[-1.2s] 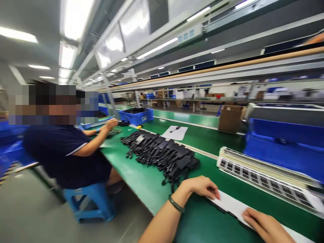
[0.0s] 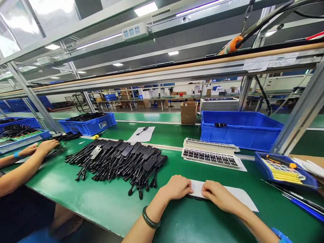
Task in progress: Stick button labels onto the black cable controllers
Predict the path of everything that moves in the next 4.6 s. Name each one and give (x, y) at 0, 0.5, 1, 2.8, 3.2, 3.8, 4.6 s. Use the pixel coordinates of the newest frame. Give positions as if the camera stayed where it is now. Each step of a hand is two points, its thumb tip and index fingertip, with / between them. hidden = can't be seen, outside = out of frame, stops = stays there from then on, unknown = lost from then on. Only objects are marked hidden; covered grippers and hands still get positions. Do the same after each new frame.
white sheet of button labels: (215, 194) (209, 189) (209, 188) hidden (219, 185) (214, 188) (206, 186)
left hand: (193, 191)/(190, 190) (207, 192)/(200, 190) (209, 192)/(204, 190) unknown
right hand: (202, 191)/(204, 197) (208, 188)/(210, 195) (217, 191)/(222, 198) unknown

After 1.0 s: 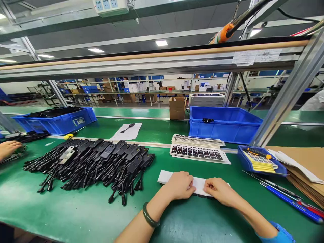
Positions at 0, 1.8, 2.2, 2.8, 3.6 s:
white sheet of button labels: (196, 185) hidden (206, 181) (202, 184) (193, 183)

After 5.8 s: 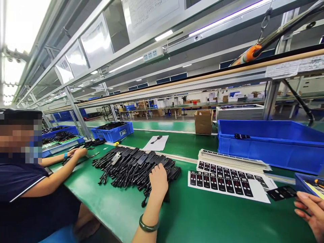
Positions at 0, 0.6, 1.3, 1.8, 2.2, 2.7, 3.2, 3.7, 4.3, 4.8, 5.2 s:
black cable controller: hidden (222, 201) (239, 219) (239, 220) (240, 221) (241, 222) (234, 219) (232, 217) (280, 203) (314, 217) (314, 217)
black button label: (281, 193) (246, 206) (240, 219) (240, 220) (241, 222) (241, 222) (234, 218) (232, 217) (279, 202) (314, 217) (314, 217)
left hand: (163, 178)/(163, 168) (235, 211)/(224, 203) (248, 232)/(236, 209) (249, 227)/(237, 210) (250, 227)/(238, 211) (251, 228)/(238, 212) (231, 207)/(234, 210) (233, 208)/(231, 211) (219, 204)/(218, 188) (220, 209)/(217, 191) (187, 179)/(187, 172)
right hand: (295, 194)/(295, 196) (256, 198)/(253, 202) (242, 203)/(244, 208) (239, 205)/(243, 209) (239, 205)/(243, 210) (239, 205)/(243, 210) (233, 218)/(232, 195) (235, 212)/(227, 195) (290, 215)/(289, 198) (246, 179)/(247, 182) unknown

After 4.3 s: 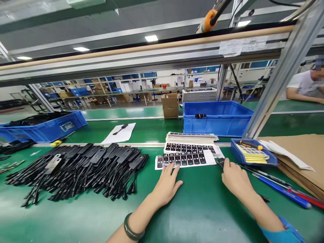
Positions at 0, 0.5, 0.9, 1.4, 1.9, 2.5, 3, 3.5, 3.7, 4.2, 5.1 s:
black cable controller: (221, 163) (238, 167) stops
black cable controller: hidden hidden hidden (153, 165) (185, 183) (190, 185) (192, 186) (192, 186) (190, 187) (185, 184) (204, 166)
black button label: (221, 163) (238, 167) stops
black button label: (202, 158) (202, 161) (200, 165) (198, 171) (194, 182) (191, 184) (192, 185) (192, 186) (190, 186) (185, 184) (204, 166)
left hand: (181, 180)/(181, 167) (181, 185)/(179, 170) (151, 167)/(151, 160) (158, 169)/(154, 159) (193, 193)/(188, 178) (195, 195)/(193, 182) (196, 194)/(193, 182) (197, 195)/(194, 184) (190, 187)/(191, 184) (184, 179)/(186, 178) (183, 180)/(183, 168)
right hand: (227, 171)/(227, 159) (202, 153)/(202, 155) unknown

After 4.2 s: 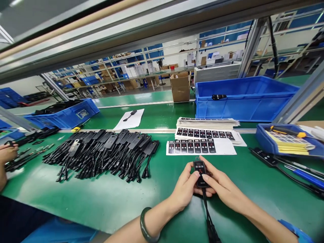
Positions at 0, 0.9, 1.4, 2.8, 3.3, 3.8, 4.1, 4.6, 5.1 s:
black cable controller: (201, 174) (221, 155) (255, 157) stops
black cable controller: hidden hidden hidden (175, 158) (206, 177) (208, 177) stops
black button label: (201, 173) (223, 155) (256, 157) stops
black button label: (212, 146) (212, 146) (212, 146) (213, 162) (206, 175) (209, 176) stops
left hand: (201, 170)/(202, 167) (199, 170)/(198, 156) (195, 173)/(192, 158) (185, 162)/(180, 159) (211, 197)/(208, 173) (216, 195)/(211, 175) (215, 195)/(210, 175) (216, 190)/(210, 174) (218, 190)/(211, 174)
right hand: (204, 175)/(199, 157) (224, 162)/(222, 147) (225, 145)/(219, 139) (223, 157)/(221, 157) (209, 165)/(210, 167) (211, 165)/(211, 167) (210, 166)/(211, 168) stops

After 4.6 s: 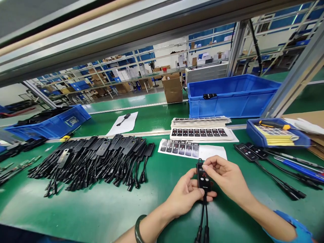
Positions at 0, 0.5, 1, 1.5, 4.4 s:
black cable controller: (204, 176) (205, 176) (202, 176) (196, 171) (253, 150)
black cable controller: (149, 149) (149, 149) (149, 149) (149, 149) (158, 145)
black button label: (204, 175) (205, 176) (202, 175) (196, 170) (253, 150)
black button label: (195, 151) (195, 151) (195, 151) (195, 151) (214, 161)
left hand: (211, 189)/(206, 173) (212, 189)/(206, 173) (208, 186)/(205, 174) (194, 169)/(196, 164) (166, 153)/(163, 153)
right hand: (202, 166)/(204, 168) (204, 166)/(205, 168) (202, 165)/(204, 157) (196, 175)/(192, 157) (215, 153)/(214, 156)

